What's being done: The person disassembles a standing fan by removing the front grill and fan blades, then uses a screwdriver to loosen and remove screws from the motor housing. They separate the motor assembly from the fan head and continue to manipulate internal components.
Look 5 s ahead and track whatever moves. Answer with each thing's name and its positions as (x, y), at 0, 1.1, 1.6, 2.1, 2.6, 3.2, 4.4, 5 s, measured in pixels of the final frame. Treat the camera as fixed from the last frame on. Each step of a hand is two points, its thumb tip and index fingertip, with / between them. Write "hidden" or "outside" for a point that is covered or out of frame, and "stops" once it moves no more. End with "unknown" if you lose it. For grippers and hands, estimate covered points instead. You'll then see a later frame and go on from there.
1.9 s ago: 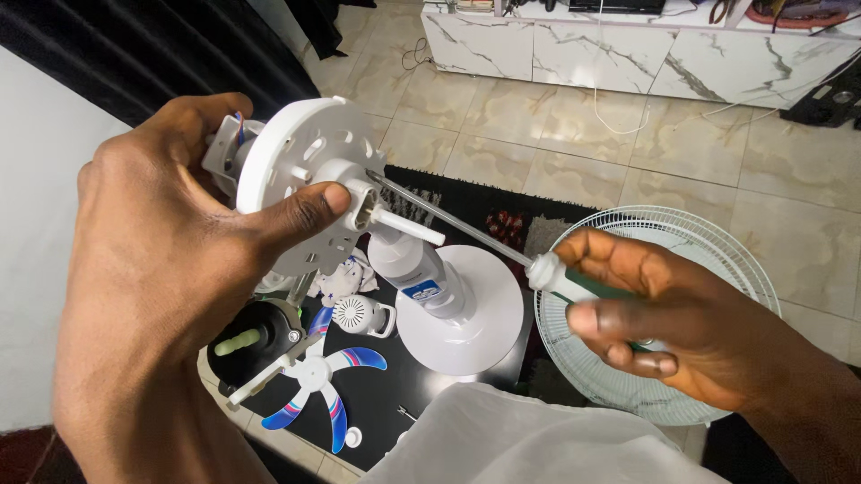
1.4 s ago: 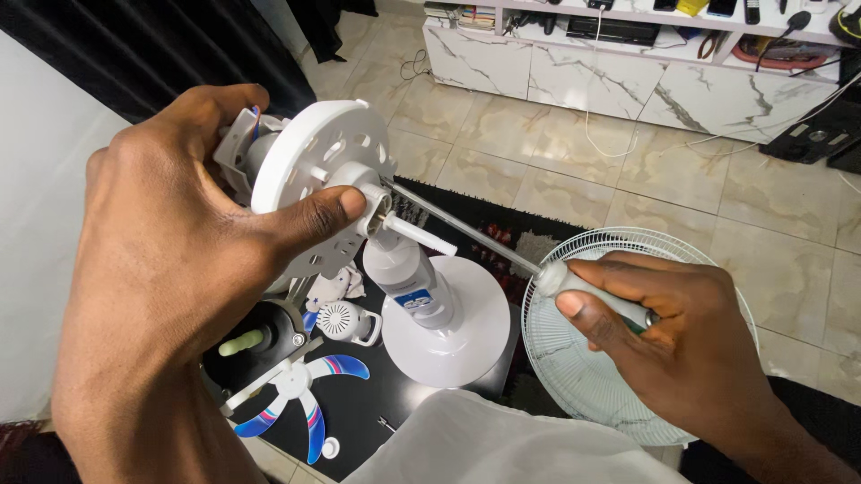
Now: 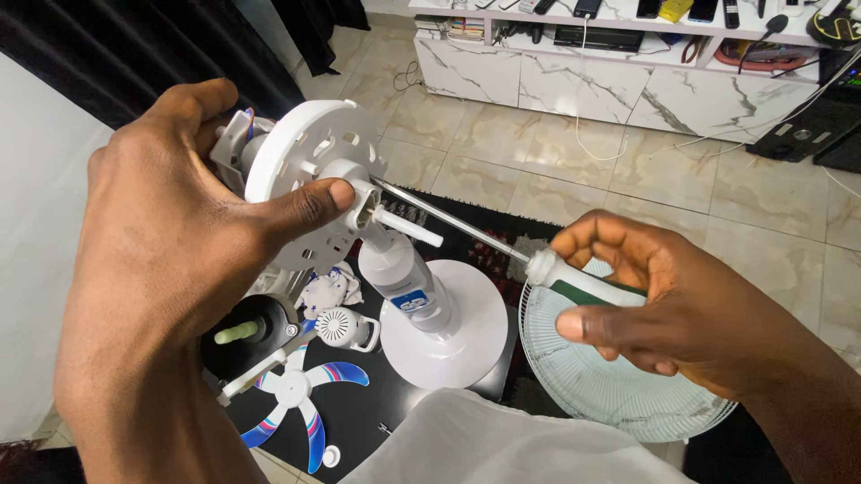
screwdriver with green and grey handle: (535, 265) (542, 253) (551, 237) (549, 245) (547, 247) (531, 277) (530, 271) (524, 273)
left hand: (341, 203)/(208, 100) (334, 201)/(124, 29) (305, 212)/(90, 54) (285, 227)/(49, 32) (270, 234)/(59, 34) (267, 240)/(67, 42) (273, 229)/outside (278, 223)/(49, 10)
right hand: (562, 309)/(568, 281) (569, 308)/(587, 255) (579, 285)/(592, 245) (589, 260)/(588, 279) (568, 291)/(574, 242) (580, 284)/(541, 312) (560, 329)/(565, 294) (566, 279)/(534, 311)

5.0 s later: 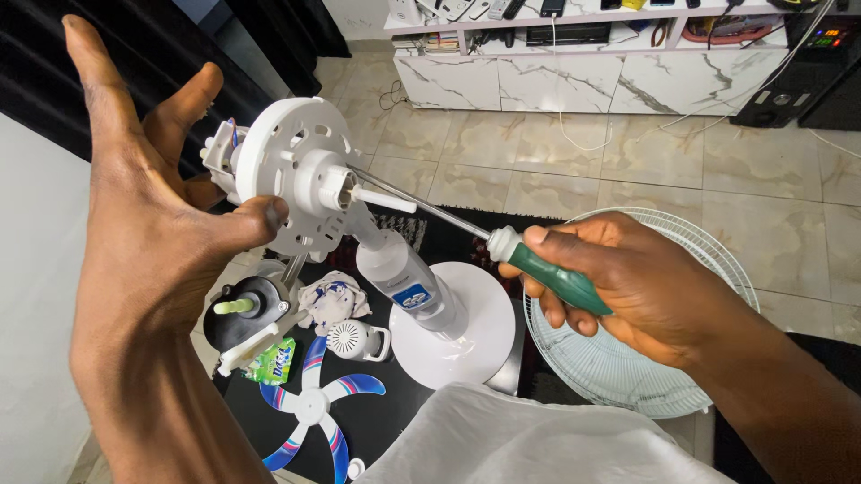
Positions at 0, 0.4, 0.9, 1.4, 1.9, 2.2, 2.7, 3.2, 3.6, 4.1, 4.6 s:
screwdriver with green and grey handle: (498, 241) (503, 236) (502, 232) (504, 214) (506, 208) (499, 212) (499, 221) (503, 222) (504, 225) (499, 243) (503, 227)
left hand: (272, 219)/(69, 53) (273, 224)/(57, 51) (277, 223)/(75, 51) (285, 218)/(100, 29) (284, 217)/(127, 50) (279, 217)/(127, 54) (279, 218)/(110, 55) (277, 219)/(117, 43) (276, 219)/(113, 45) (271, 222)/(124, 44) (278, 219)/(126, 57)
right hand: (533, 239)/(512, 276) (526, 277)/(537, 253) (525, 233)/(530, 261) (528, 239)/(534, 216) (529, 244)/(541, 209) (519, 240)/(521, 206) (534, 265)/(514, 235) (530, 234)/(544, 262) (540, 276)/(539, 239) (543, 230)/(527, 282) (531, 261)/(536, 230)

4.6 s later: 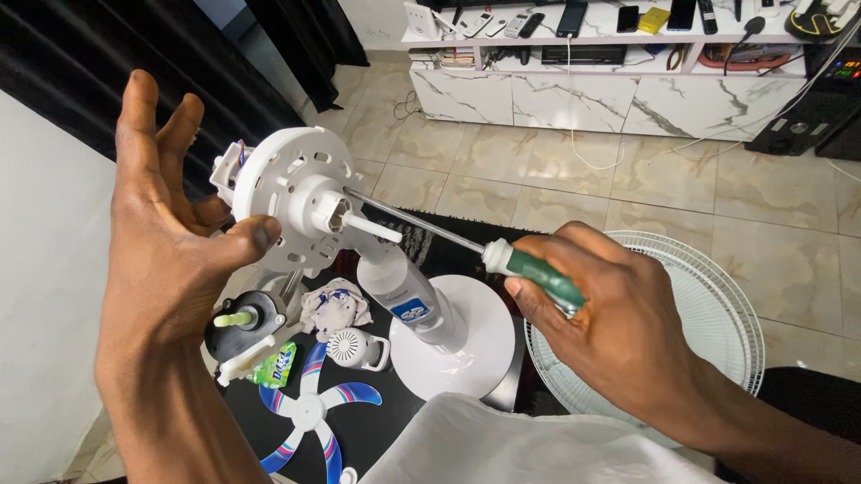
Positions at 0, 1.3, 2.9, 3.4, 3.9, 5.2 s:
screwdriver with green and grey handle: (491, 253) (486, 261) (495, 272) (478, 276) (485, 267) (490, 261)
left hand: (273, 235)/(139, 81) (267, 241)/(137, 79) (287, 269)/(158, 100) unknown
right hand: (516, 289)/(524, 257) (543, 257)/(514, 298) (507, 285)/(515, 283) (481, 286)/(488, 292) (489, 278)/(496, 277) (505, 278)/(511, 281)

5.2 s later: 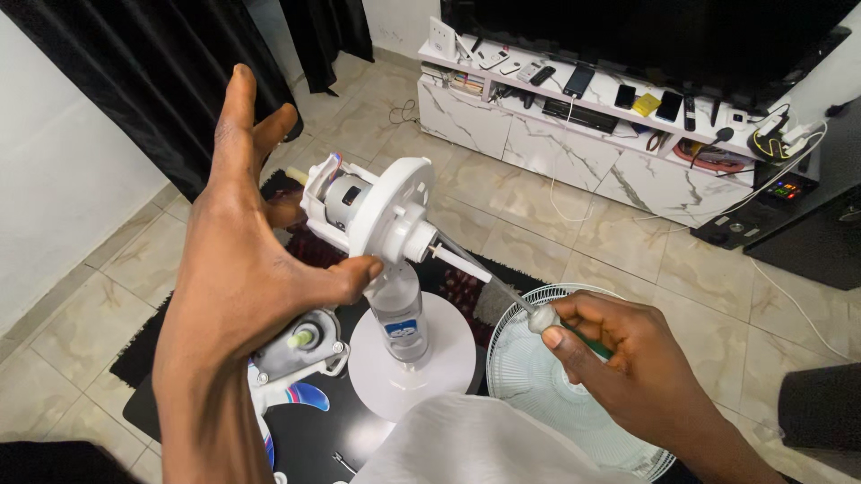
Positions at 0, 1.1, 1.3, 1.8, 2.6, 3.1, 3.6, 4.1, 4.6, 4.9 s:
screwdriver with green and grey handle: (535, 315) (598, 333) (592, 334) (591, 351) (631, 389) (703, 436) outside outside hidden outside
left hand: (369, 272)/(237, 73) (360, 273)/(281, 75) (358, 269)/(285, 74) (360, 279)/(287, 84) (378, 295)/(263, 97) (342, 366)/(86, 211) unknown
right hand: (552, 335)/(550, 337) (633, 359)/(608, 318) (636, 354)/(590, 340) (637, 354)/(597, 360) (670, 393)/(627, 418) (749, 437)/(692, 457) outside outside unknown

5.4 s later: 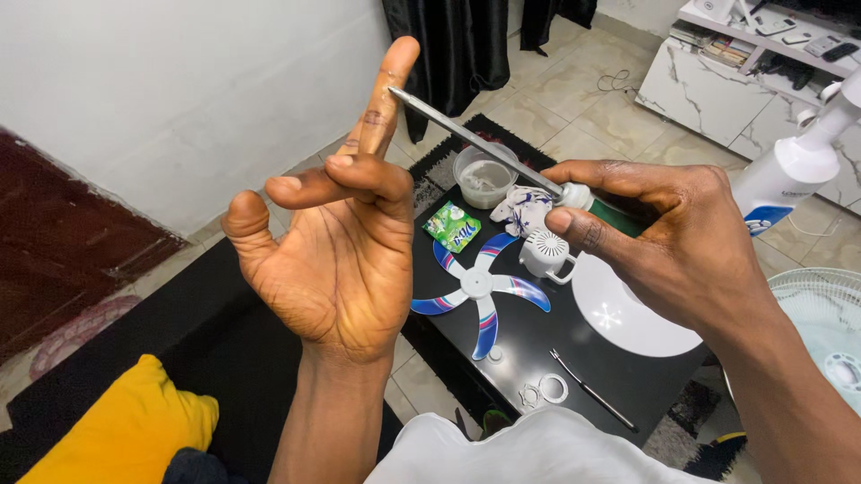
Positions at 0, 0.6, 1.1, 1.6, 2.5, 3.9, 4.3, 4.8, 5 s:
screwdriver with green and grey handle: (560, 192) (455, 115) (394, 75) (378, 40) outside outside outside outside outside
left hand: (253, 201)/(397, 101) outside outside outside outside outside outside outside outside
right hand: (551, 222)/(554, 174) (463, 102)/(443, 125) (385, 68)/(394, 88) (368, 30)/(378, 48) outside outside outside outside outside

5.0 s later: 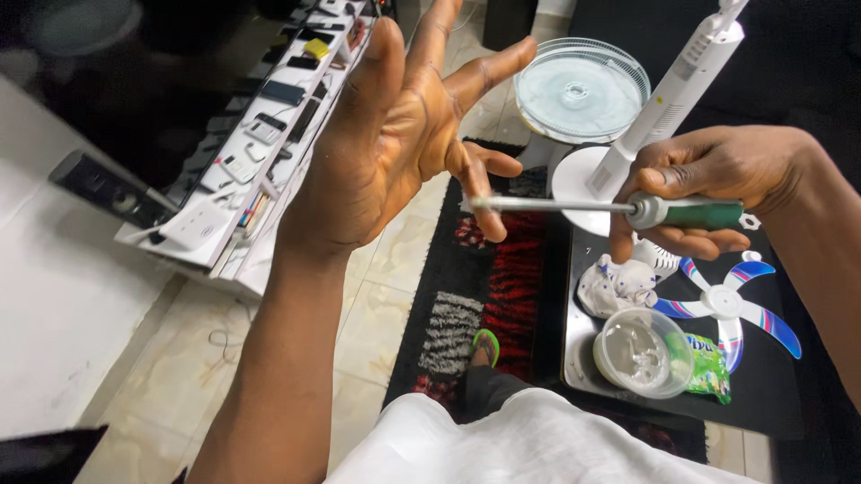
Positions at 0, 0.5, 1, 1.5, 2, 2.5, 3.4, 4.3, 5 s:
screwdriver with green and grey handle: (630, 208) (645, 106) (718, 8) outside outside outside outside outside outside
left hand: (363, 52)/outside outside outside outside outside outside outside outside outside
right hand: (639, 179)/(630, 241) (670, 92)/(633, 146) outside/(687, 34) outside outside outside outside outside outside

